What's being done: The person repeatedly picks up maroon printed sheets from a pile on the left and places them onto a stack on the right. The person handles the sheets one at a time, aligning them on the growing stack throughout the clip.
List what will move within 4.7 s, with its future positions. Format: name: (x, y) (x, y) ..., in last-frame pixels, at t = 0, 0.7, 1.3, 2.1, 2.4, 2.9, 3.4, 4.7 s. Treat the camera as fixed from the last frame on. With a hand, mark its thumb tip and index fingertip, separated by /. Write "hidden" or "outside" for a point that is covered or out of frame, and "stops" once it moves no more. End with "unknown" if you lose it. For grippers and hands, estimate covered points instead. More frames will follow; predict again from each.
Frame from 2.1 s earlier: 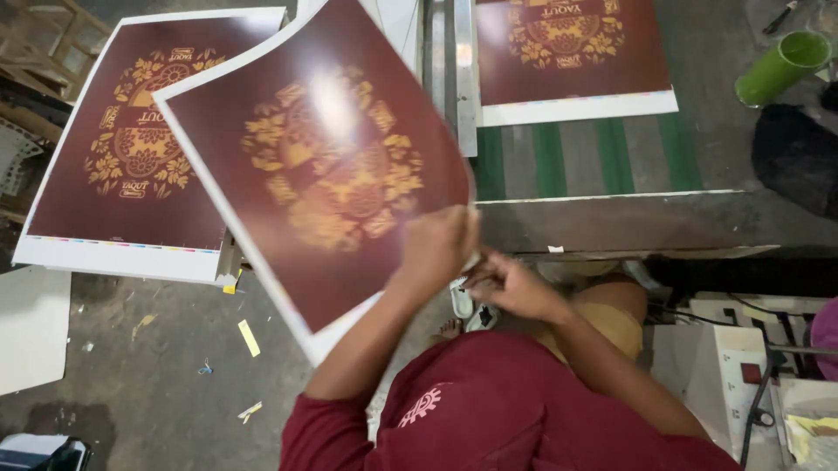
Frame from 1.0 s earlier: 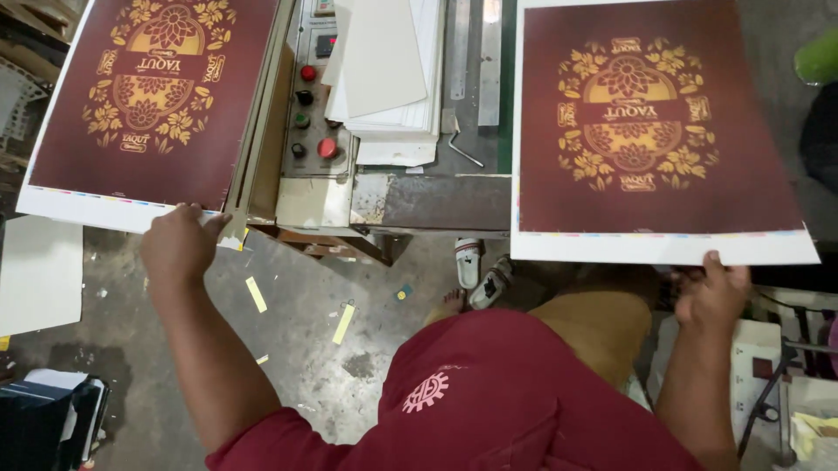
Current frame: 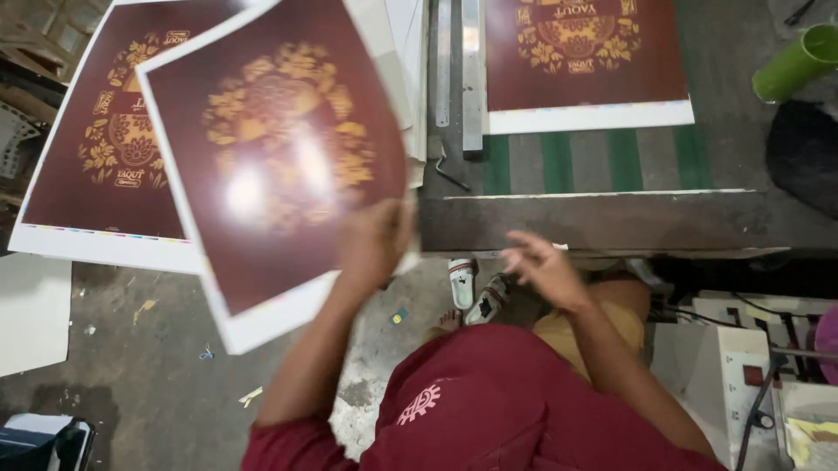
maroon printed sheet: (288, 137) (511, 136) (584, 124) (564, 25) (564, 25) (564, 25) hidden hidden
maroon printed sheet: (115, 120) (115, 120) (149, 102) (188, 109) (314, 153) (482, 137) (591, 131) (579, 23)
maroon printed sheet: hidden hidden hidden (132, 121) (132, 121) (132, 121) (146, 114) (168, 114)
left hand: (408, 208)/(401, 218) (348, 192)/(337, 179) (217, 240)/(197, 237) (282, 213)/(278, 219) (477, 207)/(472, 209) (356, 199)/(358, 192) (228, 246)/(188, 245) (180, 219)/(182, 230)
right hand: (512, 257)/(509, 233) (622, 258)/(622, 251) (678, 249)/(682, 237) (587, 218)/(593, 203) (474, 289)/(472, 248) (611, 252)/(614, 242) (681, 257)/(690, 241) (586, 250)/(584, 234)

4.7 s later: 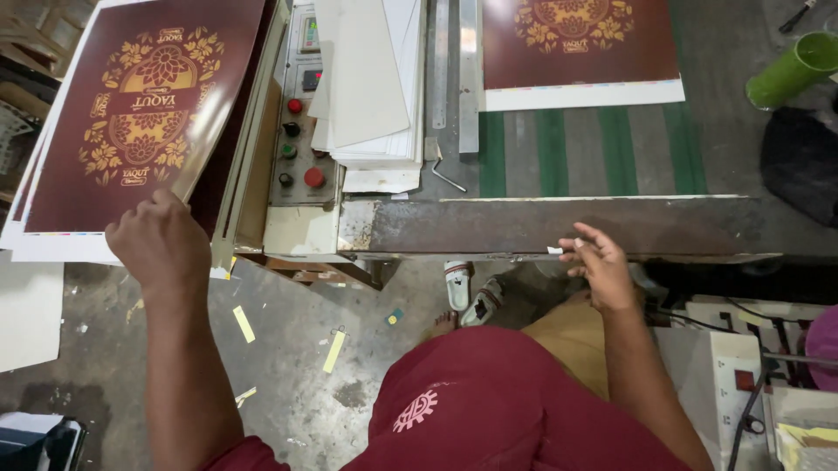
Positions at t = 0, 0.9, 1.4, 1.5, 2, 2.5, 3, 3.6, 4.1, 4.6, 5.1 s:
maroon printed sheet: (155, 105) (119, 98) outside outside outside outside outside outside hidden hidden hidden
maroon printed sheet: hidden hidden (137, 71) (137, 71) (208, 10) (223, 13) outside outside outside outside outside
maroon printed sheet: hidden hidden hidden hidden (117, 160) (117, 160) (117, 160) (117, 160) (233, 30) (278, 0) outside
left hand: (169, 213)/(172, 223) (164, 160)/(156, 176) (417, 174)/(408, 152) (423, 191)/(413, 153) (293, 186)/(272, 156) (283, 187)/(267, 172) (236, 101)/(235, 115) (514, 107)/(508, 74) (329, 170)/(292, 130) (343, 115)/(342, 111) (534, 118)/(530, 92)
right hand: (578, 242)/(576, 227) (470, 244)/(462, 227) (425, 201)/(421, 184) (466, 183)/(462, 172) (658, 156)/(659, 146) (608, 44)/(603, 43) (563, 46)/(563, 37) (580, 96)/(573, 95) (656, 91)/(656, 85) (614, 63)/(605, 65) (536, 122)/(521, 131)

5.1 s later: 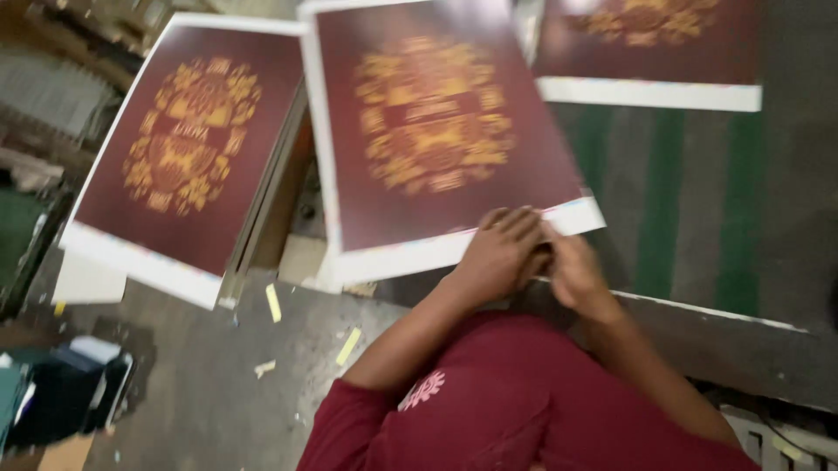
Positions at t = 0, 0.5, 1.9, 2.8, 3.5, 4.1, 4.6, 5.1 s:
maroon printed sheet: (429, 115) (623, 120) (647, 11) hidden hidden hidden hidden hidden
maroon printed sheet: (190, 135) (190, 135) (401, 153) (637, 120) (645, 85) (667, 13) (667, 13) hidden
maroon printed sheet: hidden hidden (188, 139) (199, 121) (231, 126) (445, 111) (549, 110) (650, 121)
left hand: (537, 253)/(538, 224) (257, 234)/(219, 228) (523, 216)/(521, 217) (225, 277)/(188, 271) (244, 239)/(243, 251) (529, 211)/(528, 205) (317, 204)/(315, 189) (219, 283)/(193, 280)
right hand: (553, 232)/(536, 234) (722, 279)/(734, 268) (509, 280)/(509, 238) (725, 274)/(746, 251) (687, 206)/(685, 201) (507, 287)/(504, 243) (636, 247)/(636, 239) (716, 272)/(726, 256)

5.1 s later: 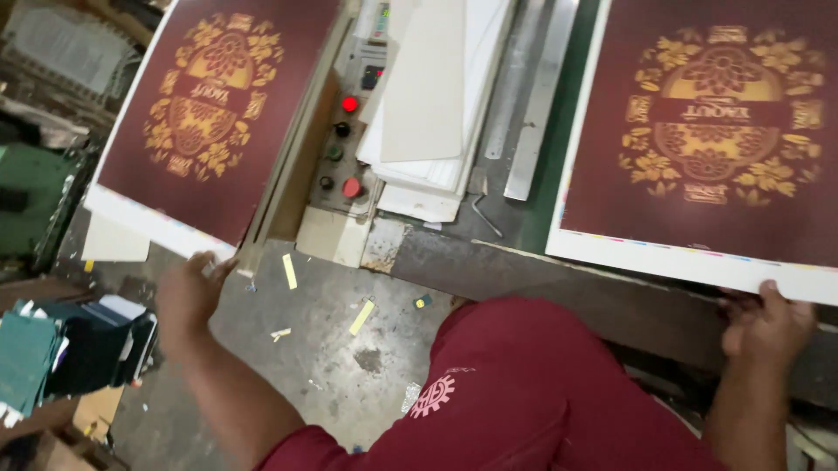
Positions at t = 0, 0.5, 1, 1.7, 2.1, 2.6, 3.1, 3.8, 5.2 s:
maroon printed sheet: (720, 115) (710, 81) (777, 17) (777, 17) hidden hidden hidden hidden hidden
maroon printed sheet: (212, 94) (222, 96) (373, 244) (539, 142) (726, 137) (746, 128) (792, 43) (792, 43) hidden
maroon printed sheet: hidden (191, 133) (191, 133) (191, 133) (221, 88) (221, 99) (212, 104) (492, 134) (737, 31)
maroon printed sheet: hidden hidden hidden hidden hidden hidden hidden (259, 162) (256, 133)
left hand: (234, 263)/(209, 258) (175, 238)/(174, 241) (443, 222)/(437, 223) (405, 204)/(400, 186) (266, 230)/(225, 218) (190, 229)/(189, 241) (202, 228)/(179, 238) (569, 236)/(571, 211) (299, 291)/(297, 294)
right hand: (766, 285)/(781, 269) (732, 229)/(735, 221) (612, 244)/(614, 223) (647, 255)/(650, 238) (777, 303)/(806, 282) (744, 278)/(760, 268) (732, 214)/(750, 199) (537, 260)/(543, 233) (755, 165)/(745, 160)

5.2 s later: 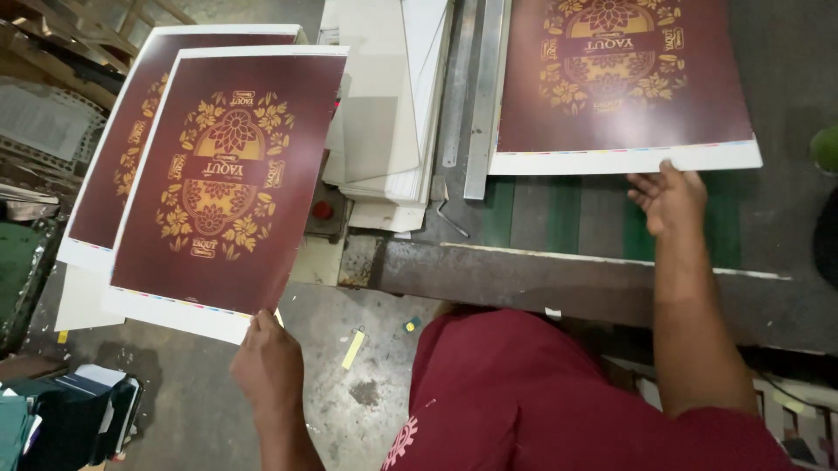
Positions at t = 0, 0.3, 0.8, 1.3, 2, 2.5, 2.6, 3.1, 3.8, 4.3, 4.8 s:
maroon printed sheet: (611, 50) (611, 26) (611, 26) hidden hidden hidden hidden hidden hidden hidden hidden
maroon printed sheet: (220, 174) (261, 182) (382, 152) (543, 150) (603, 101) (597, 22) (597, 22) (597, 22) hidden hidden hidden
maroon printed sheet: (120, 147) (120, 147) (120, 147) (120, 147) (161, 136) (145, 131) (149, 135) (342, 219) (610, 157) (610, 80) (603, 9)
maroon printed sheet: hidden hidden hidden hidden hidden hidden hidden (128, 156) (128, 156) (137, 147) (146, 138)
left hand: (271, 322)/(270, 326) (358, 284)/(357, 285) (524, 278)/(516, 248) (234, 241)/(173, 232) (188, 262)/(188, 278) (169, 260)/(170, 280) (174, 254)/(177, 274) (510, 289)/(495, 283) (217, 247)/(174, 246) (195, 268)/(179, 271) (178, 256)/(169, 267)
right hand: (665, 160)/(658, 157) (570, 228)/(569, 212) (517, 282)/(515, 269) (683, 268)/(697, 249) (703, 203)/(714, 190) (670, 144)/(680, 136) (637, 179)/(654, 163) (484, 294)/(495, 270) (709, 274)/(727, 254) (695, 159)/(697, 150) (657, 176)/(672, 161)

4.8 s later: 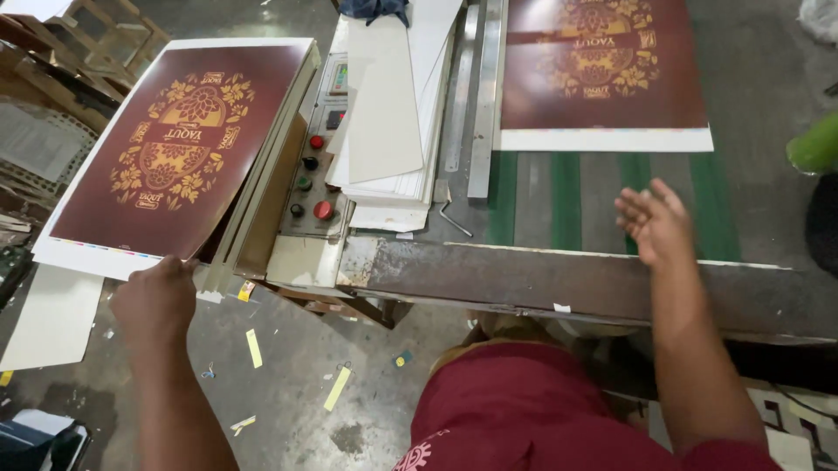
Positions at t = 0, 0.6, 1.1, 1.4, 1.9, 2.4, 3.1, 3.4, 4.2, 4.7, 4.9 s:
maroon printed sheet: (181, 139) (388, 169) (610, 129) (596, 121) (601, 71) (601, 71) hidden hidden hidden hidden hidden
maroon printed sheet: hidden (179, 136) (179, 136) (175, 130) (184, 138) (260, 144) (591, 127) (612, 140) (595, 66) stops
maroon printed sheet: hidden hidden hidden hidden hidden (153, 185) (153, 185) (220, 124) (271, 156) (394, 153) (446, 147)
left hand: (189, 262)/(178, 273) (524, 278)/(506, 284) (235, 251)/(172, 252) (200, 276)/(169, 271) (174, 268)/(163, 293) (343, 240)/(350, 232) (316, 246)/(274, 219) (258, 249)/(255, 244) (349, 268)/(345, 280) (541, 293)/(530, 268) (424, 245)/(419, 239)
right hand: (644, 193)/(655, 182) (499, 299)/(496, 279) (690, 266)/(699, 247) (686, 231)/(691, 218) (675, 189)/(674, 187) (533, 261)/(527, 243) (685, 263)/(691, 247) (712, 268)/(717, 251) (631, 201)/(643, 191) (515, 293)/(516, 276) (575, 264)/(573, 258)

